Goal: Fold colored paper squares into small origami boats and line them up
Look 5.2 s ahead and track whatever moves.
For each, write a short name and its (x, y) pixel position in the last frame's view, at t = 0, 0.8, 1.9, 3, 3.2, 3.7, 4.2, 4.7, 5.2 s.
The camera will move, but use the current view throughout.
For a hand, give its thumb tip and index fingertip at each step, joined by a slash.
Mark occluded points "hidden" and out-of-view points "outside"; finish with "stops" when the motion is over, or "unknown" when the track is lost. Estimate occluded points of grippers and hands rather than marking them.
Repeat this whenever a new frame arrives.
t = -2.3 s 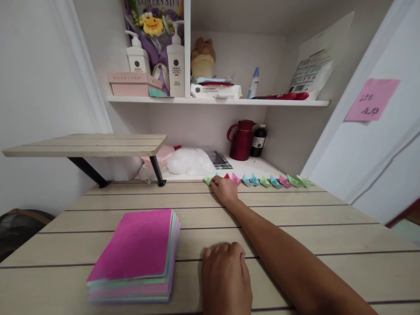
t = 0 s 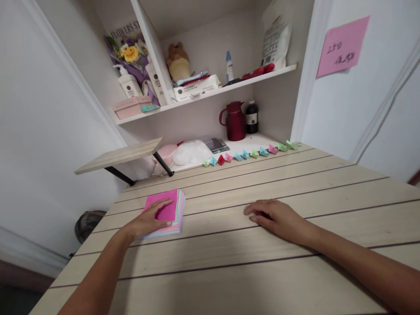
left hand: (172, 222)/(173, 202) (171, 225)/(172, 202) (167, 217)/(170, 209) (169, 227)/(171, 206) (166, 219)/(169, 205) (173, 230)/(173, 207) (173, 224)/(173, 205) (165, 211)/(168, 211) (167, 215)/(169, 209)

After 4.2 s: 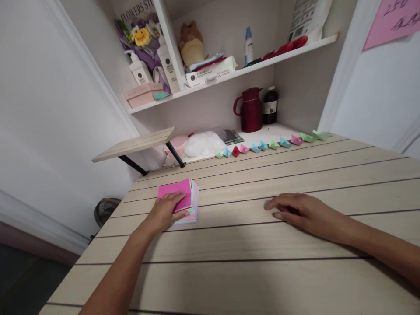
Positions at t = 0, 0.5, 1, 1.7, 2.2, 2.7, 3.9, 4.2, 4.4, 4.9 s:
magenta paper square: (175, 192) (174, 188) (174, 189) (175, 197) (174, 203) (170, 202) (176, 198) stops
left hand: (187, 213)/(187, 195) (178, 200)/(182, 201) (182, 204)/(183, 198) (183, 173)/(183, 181) (185, 184)/(186, 183) (148, 175)/(152, 178) (188, 199)/(182, 190) (198, 201)/(186, 186) (193, 195)/(184, 186) (194, 196)/(183, 183)

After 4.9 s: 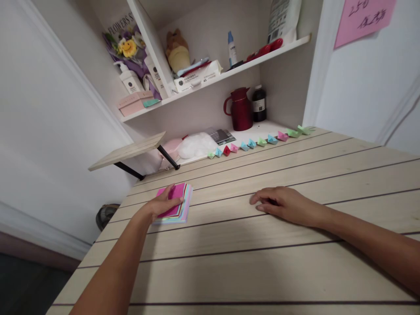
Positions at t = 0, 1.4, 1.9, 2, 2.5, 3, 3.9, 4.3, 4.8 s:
magenta paper square: (170, 198) (241, 206) (240, 218) (240, 199) (249, 210) (244, 205) (242, 197) (244, 196) (246, 191)
left hand: (184, 198)/(175, 186) (250, 223)/(245, 225) (236, 202)/(236, 213) unknown
right hand: (259, 207)/(253, 206) (263, 207)/(252, 171) (259, 210)/(257, 201) (259, 195)/(257, 190) (266, 190)/(273, 191) (264, 203)/(253, 182) (260, 202)/(263, 200) (264, 201)/(259, 194) (262, 196)/(275, 198)

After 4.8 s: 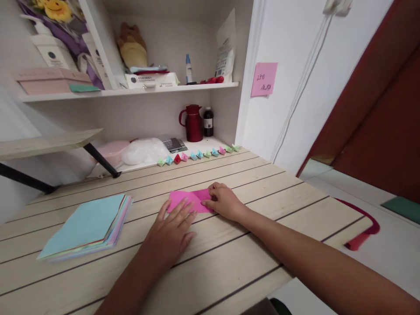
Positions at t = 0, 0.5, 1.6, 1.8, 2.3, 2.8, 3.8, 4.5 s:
magenta paper square: (190, 200) (189, 202) (187, 200) (184, 202) (194, 213) (195, 211) (194, 210) (190, 210)
left hand: (193, 230)/(198, 214) (187, 229)/(192, 214) (191, 226)/(193, 210) (190, 225)/(192, 218) (184, 228)/(193, 227) (184, 229)/(197, 218) (188, 230)/(199, 222) (188, 222)/(190, 224)
right hand: (203, 204)/(212, 205) (214, 206)/(205, 187) (202, 210)/(193, 190) (203, 203)/(197, 201) (209, 216)/(208, 213) (204, 208)/(207, 206) (206, 211)/(213, 203) (195, 208)/(199, 204)

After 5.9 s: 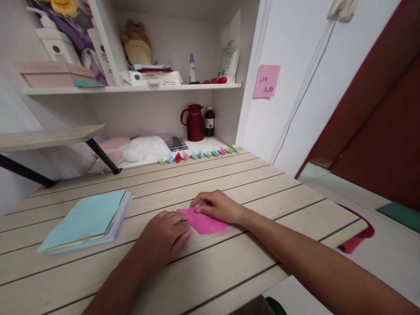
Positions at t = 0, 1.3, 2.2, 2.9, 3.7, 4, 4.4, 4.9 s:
magenta paper square: (202, 221) (197, 208) (193, 212) (193, 212) (192, 211) (190, 213) stops
left hand: (188, 231)/(194, 228) (192, 235)/(193, 215) (192, 242)/(195, 220) (191, 238)/(196, 215) (192, 242)/(199, 222) (189, 243)/(199, 222) (188, 239)/(197, 229) (188, 234)/(195, 229)
right hand: (197, 211)/(194, 208) (217, 206)/(201, 200) (207, 211)/(205, 212) (199, 207)/(205, 204) (205, 201)/(198, 192) (190, 214)/(191, 207) (197, 215)/(200, 208) (197, 220)/(194, 205)

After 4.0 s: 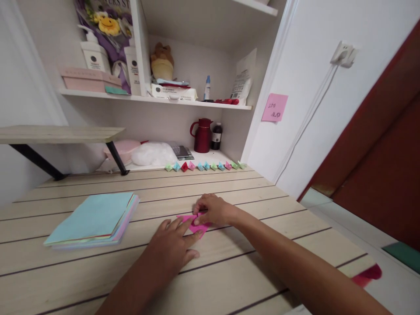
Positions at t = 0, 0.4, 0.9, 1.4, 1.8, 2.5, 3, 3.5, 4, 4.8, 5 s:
magenta paper square: (196, 223) (198, 225) (197, 225) (197, 207) (190, 204) (186, 202) (192, 217) (197, 215) (198, 231) (199, 245) (201, 242)
left hand: (193, 255)/(204, 234) (193, 250)/(201, 242) (193, 245)/(200, 241) (185, 215)/(182, 200) (178, 207)/(175, 208) (178, 208)/(175, 215) (181, 212)/(181, 223) (185, 213)/(181, 225) (189, 223)/(189, 223) (182, 233)/(193, 222) (185, 224)/(192, 220)
right hand: (195, 224)/(197, 217) (203, 226)/(206, 220) (202, 231)/(200, 216) (199, 204)/(207, 206) (195, 202)/(202, 205) (203, 193)/(203, 204) (203, 203)/(194, 189) (200, 207)/(194, 189) (199, 228)/(192, 215) (202, 235)/(193, 230) (203, 235)/(191, 229)

